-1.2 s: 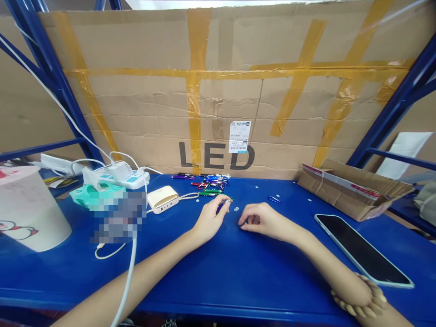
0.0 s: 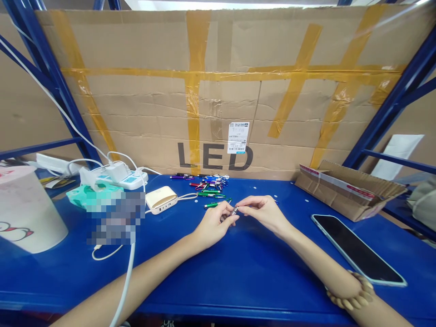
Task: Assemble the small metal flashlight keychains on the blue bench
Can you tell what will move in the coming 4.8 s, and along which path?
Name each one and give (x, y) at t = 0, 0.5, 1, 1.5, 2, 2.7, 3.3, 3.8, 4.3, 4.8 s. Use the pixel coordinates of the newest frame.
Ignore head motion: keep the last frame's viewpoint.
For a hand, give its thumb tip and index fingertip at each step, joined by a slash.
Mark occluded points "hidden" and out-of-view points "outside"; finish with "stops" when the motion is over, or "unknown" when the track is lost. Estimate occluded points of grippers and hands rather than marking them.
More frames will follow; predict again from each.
blue metal flashlight body: (229, 213) (227, 216) (230, 222) (231, 216) (230, 218) (230, 218) (230, 219) (232, 224) (230, 216) (233, 223)
small metal flashlight end cap: (236, 210) (234, 213) (236, 214) (237, 214) (237, 216) (237, 218) hidden hidden (237, 216) (238, 223)
left hand: (237, 216)/(234, 217) (235, 218)/(233, 220) (235, 224)/(234, 227) (234, 217)/(238, 217) (234, 217)/(238, 220) (232, 220)/(236, 211) (235, 219)/(235, 220) (234, 225)/(241, 220) (235, 216)/(237, 209) (235, 225)/(242, 221)
right hand: (237, 208)/(236, 207) (236, 212)/(235, 215) (237, 222)/(242, 228) (233, 214)/(242, 224) (234, 216)/(238, 227) (232, 213)/(243, 226) (237, 215)/(240, 228) (232, 220)/(240, 236) (235, 209)/(240, 227) (234, 220)/(244, 235)

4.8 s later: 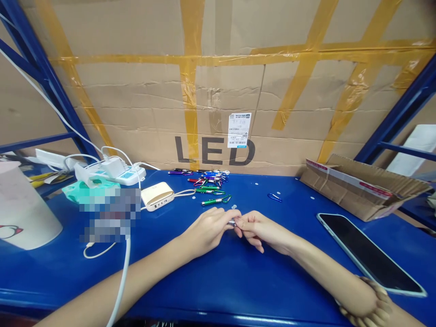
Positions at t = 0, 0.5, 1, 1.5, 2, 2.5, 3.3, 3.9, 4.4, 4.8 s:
blue metal flashlight body: (230, 223) (228, 211) (221, 206) (225, 210) (226, 211) (223, 209) (224, 209) (226, 209) (229, 213) (225, 213)
small metal flashlight end cap: (235, 223) (235, 212) (232, 203) (233, 208) (233, 208) (251, 212) (249, 209) (246, 207) (241, 209) (236, 211)
left hand: (232, 225)/(240, 220) (231, 213)/(237, 210) (231, 204)/(230, 203) (233, 211)/(230, 213) (234, 210)/(232, 209) (233, 206)/(237, 205) (234, 206)/(236, 208) (234, 204)/(237, 205) (239, 212)/(238, 211) (236, 213)/(233, 212)
right hand: (231, 219)/(241, 236) (232, 206)/(239, 219) (234, 205)/(234, 202) (235, 209)/(238, 218) (236, 208)/(233, 208) (252, 215)/(248, 209) (256, 195)/(245, 192) (242, 211)/(241, 206) (238, 213)/(239, 207) (236, 212)/(236, 211)

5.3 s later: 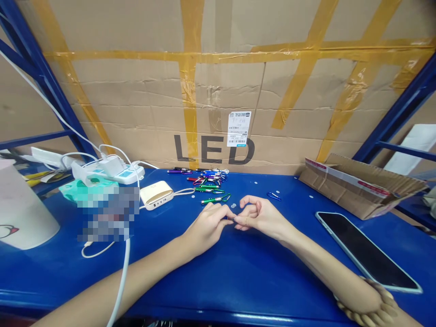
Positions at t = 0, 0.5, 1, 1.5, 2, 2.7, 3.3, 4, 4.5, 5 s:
blue metal flashlight body: (227, 218) (227, 211) (224, 209) (227, 216) (231, 217) (230, 216) (230, 214) (226, 210) (227, 209) (226, 217)
left hand: (231, 218)/(235, 222) (232, 212)/(238, 211) (231, 210)/(237, 208) (229, 217)/(236, 213) (229, 216)/(237, 216) (230, 217)/(241, 211) (230, 214)/(239, 211) (229, 209)/(236, 209) (232, 209)/(237, 208) (229, 217)/(237, 207)
right hand: (232, 219)/(239, 208) (233, 212)/(235, 205) (239, 210)/(236, 212) (237, 216)/(236, 220) (233, 216)/(234, 220) (232, 218)/(237, 221) (231, 213)/(241, 222) (229, 211)/(237, 225) (239, 207)/(237, 209) (234, 217)/(236, 220)

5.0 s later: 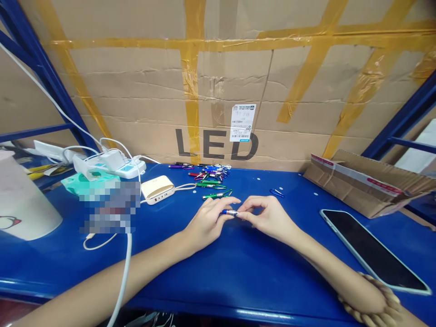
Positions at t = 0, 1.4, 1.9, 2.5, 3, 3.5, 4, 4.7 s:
blue metal flashlight body: (228, 213) (225, 200) (236, 215) (231, 204) (227, 197) (224, 207) (211, 198) (209, 192)
small metal flashlight end cap: (236, 213) (245, 189) (260, 175) (253, 182) (245, 198) (246, 203) (248, 204) hidden
left hand: (230, 213)/(239, 203) (235, 203)/(236, 191) (240, 214)/(243, 215) (229, 198)/(229, 196) (223, 191)/(222, 192) (229, 201)/(224, 202) (229, 195)/(222, 196) (218, 186)/(221, 191)
right hand: (236, 213)/(238, 216) (247, 189)/(247, 189) (263, 175)/(263, 178) (254, 184)/(253, 186) (248, 198)/(248, 199) (250, 203)/(249, 205) (251, 205)/(248, 204) (217, 218)/(206, 211)

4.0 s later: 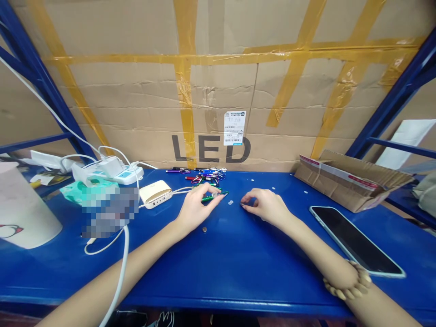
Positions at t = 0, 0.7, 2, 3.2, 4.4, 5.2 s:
blue metal flashlight body: (206, 199) (204, 194) (219, 202) (222, 202) (221, 200) (223, 204)
left hand: (223, 196)/(217, 197) (213, 188)/(216, 193) (225, 203)/(225, 203) (222, 203)/(227, 203) (220, 201)/(224, 198) (226, 209)/(230, 202)
right hand: (245, 205)/(242, 204) (213, 218)/(203, 212) (225, 215)/(226, 215) (230, 209)/(225, 206) (224, 215)/(220, 215) (221, 216)/(218, 214)

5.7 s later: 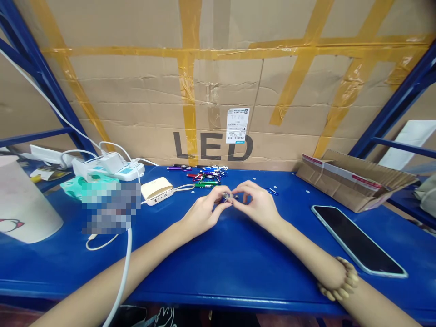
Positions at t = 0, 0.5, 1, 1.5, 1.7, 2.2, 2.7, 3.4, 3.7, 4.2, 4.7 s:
blue metal flashlight body: (224, 197) (224, 196) (221, 194) (223, 197) (223, 197) (222, 197) (208, 186) (219, 199) (216, 203) stops
left hand: (228, 204)/(230, 194) (225, 201)/(231, 188) (223, 197)/(229, 191) (225, 200)/(232, 193) (224, 200)/(232, 194) (223, 201)/(231, 195) (213, 188)/(215, 183) (225, 205)/(228, 198) (224, 207)/(228, 201) (223, 200)/(226, 197) (217, 203)/(224, 200)
right hand: (232, 199)/(232, 197) (233, 199)/(227, 196) (262, 213)/(259, 199) (253, 187)/(249, 178) (245, 185)/(240, 177) (222, 189)/(220, 187) (223, 188)/(224, 188) (223, 197)/(222, 192) (221, 203)/(222, 195) (222, 199)/(226, 195) (221, 205)/(221, 204)

